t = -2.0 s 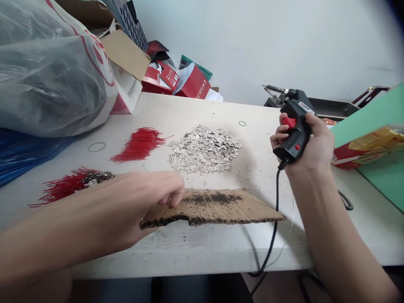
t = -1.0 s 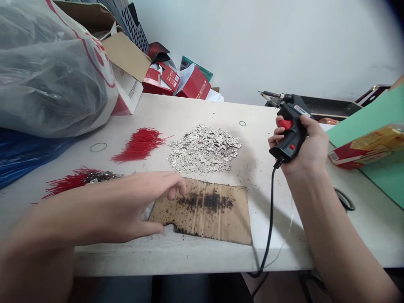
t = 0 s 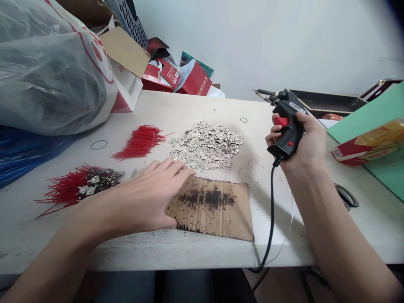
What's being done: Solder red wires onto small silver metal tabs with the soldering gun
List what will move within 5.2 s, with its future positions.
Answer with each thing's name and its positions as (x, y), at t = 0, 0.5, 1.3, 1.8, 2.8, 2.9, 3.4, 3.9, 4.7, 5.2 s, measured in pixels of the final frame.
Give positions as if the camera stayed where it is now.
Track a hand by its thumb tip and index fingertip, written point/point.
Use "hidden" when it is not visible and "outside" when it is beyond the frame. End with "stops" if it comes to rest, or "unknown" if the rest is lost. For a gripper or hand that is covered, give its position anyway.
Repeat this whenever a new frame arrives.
black soldering gun with red trigger: (288, 123) (286, 124) (284, 124) (284, 124) (283, 126) (283, 126) (282, 126) stops
scorched cardboard sheet: (205, 207) (206, 208) (205, 208) (202, 209) (209, 210) (220, 211) (209, 214) (206, 211) (204, 209) (202, 206)
left hand: (171, 216)/(193, 179) (174, 218)/(194, 185) (173, 219)/(191, 187) (186, 197)/(195, 172) (180, 201)/(193, 190) (179, 202)/(193, 194) (172, 223)/(188, 218) (204, 229)/(218, 185) (208, 229)/(219, 188) (195, 177)/(192, 161)
right hand: (297, 111)/(290, 111) (294, 113)/(289, 111) (290, 115)/(286, 112) (290, 114)/(284, 111) (289, 116)/(272, 114) (289, 116)/(271, 114) (286, 116)/(271, 114) (286, 117)/(272, 114) (284, 117)/(273, 114) (281, 116)/(276, 116)

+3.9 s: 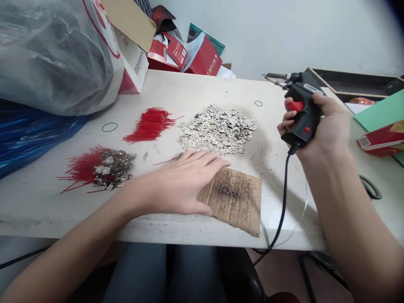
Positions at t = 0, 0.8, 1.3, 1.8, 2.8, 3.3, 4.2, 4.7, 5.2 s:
black soldering gun with red trigger: (306, 107) (304, 107) (303, 107) (301, 107) (298, 109) (297, 109) (295, 110) stops
single red wire: (163, 162) (163, 162) hidden hidden hidden hidden hidden (192, 181) (188, 182)
left hand: (216, 210)/(230, 169) (219, 210)/(230, 172) (207, 160)/(203, 145) unknown
right hand: (314, 95)/(297, 93) (312, 95)/(298, 93) (309, 94)/(302, 94) (306, 95)/(296, 96) (302, 98)/(286, 98) stops

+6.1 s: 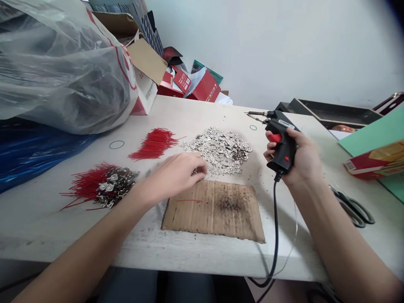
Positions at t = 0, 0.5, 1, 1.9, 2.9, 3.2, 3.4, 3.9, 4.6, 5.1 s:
small silver metal tab: hidden (203, 175) (206, 185) (213, 208) (211, 205) (211, 205) (210, 200) stops
left hand: (203, 173)/(203, 178) (200, 176)/(204, 178) (200, 192)/(204, 194) (212, 211)/(206, 208) (210, 207)/(205, 205) (210, 207)/(205, 206) (218, 222)/(211, 206) (220, 230)/(217, 199) (212, 198)/(208, 199) (211, 198)/(207, 200)

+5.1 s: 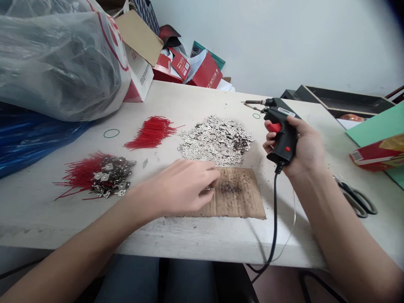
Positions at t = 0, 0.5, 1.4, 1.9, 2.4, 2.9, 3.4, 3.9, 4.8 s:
black soldering gun with red trigger: (283, 128) (299, 119) (286, 178) (278, 216) (273, 217) (272, 217) (270, 216) (269, 215) (273, 217)
single red wire: hidden (199, 188) (181, 158) (188, 155) (192, 148) stops
left hand: (210, 188)/(206, 190) (193, 186)/(190, 189) (178, 162)/(180, 165) (184, 155)/(191, 160) (191, 147)/(196, 151) stops
right hand: (285, 117)/(274, 117) (301, 110)/(287, 110) unknown

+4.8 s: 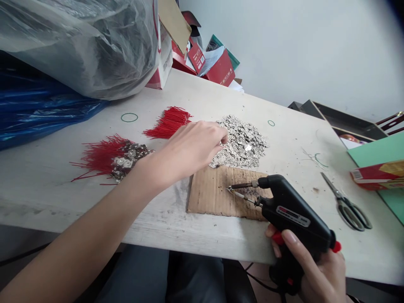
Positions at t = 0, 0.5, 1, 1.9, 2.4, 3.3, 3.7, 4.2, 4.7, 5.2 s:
single red wire: (222, 143) (221, 144) (220, 144) (219, 146) (220, 147) (217, 174) (218, 187) stops
left hand: (220, 144)/(221, 148) (218, 145)/(220, 149) (216, 144)/(221, 147) (215, 144)/(219, 150) (214, 145)/(218, 150) (209, 170)/(216, 176) (215, 181)/(219, 187) (217, 185)/(216, 192) (214, 182)/(212, 191) (214, 183)/(214, 190)

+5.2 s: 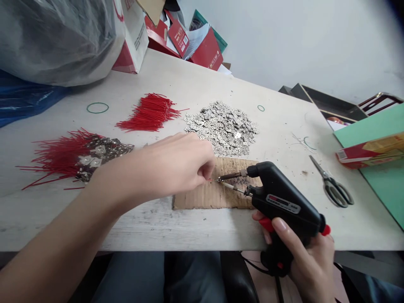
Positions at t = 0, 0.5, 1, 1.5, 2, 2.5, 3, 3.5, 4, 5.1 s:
black soldering gun with red trigger: (283, 209) (284, 209) (284, 209) (284, 209) (284, 209) (290, 208) (289, 209) (297, 210) (300, 210) (300, 210)
left hand: (200, 177)/(200, 184) (196, 177)/(193, 184) (194, 176)/(192, 183) (193, 176)/(190, 182) (192, 176)/(190, 182) (195, 177)/(190, 182) (195, 177)/(192, 183) (193, 178)/(191, 182) (194, 177)/(190, 182) (196, 177)/(194, 182)
right hand: (271, 212)/(265, 216) (272, 213)/(265, 215) (272, 212)/(265, 214) (271, 212)/(265, 213) (270, 212)/(266, 212) (275, 213)/(271, 214) (273, 212)/(270, 214) (282, 218)/(276, 214) (284, 218)/(278, 213) (285, 217)/(276, 215)

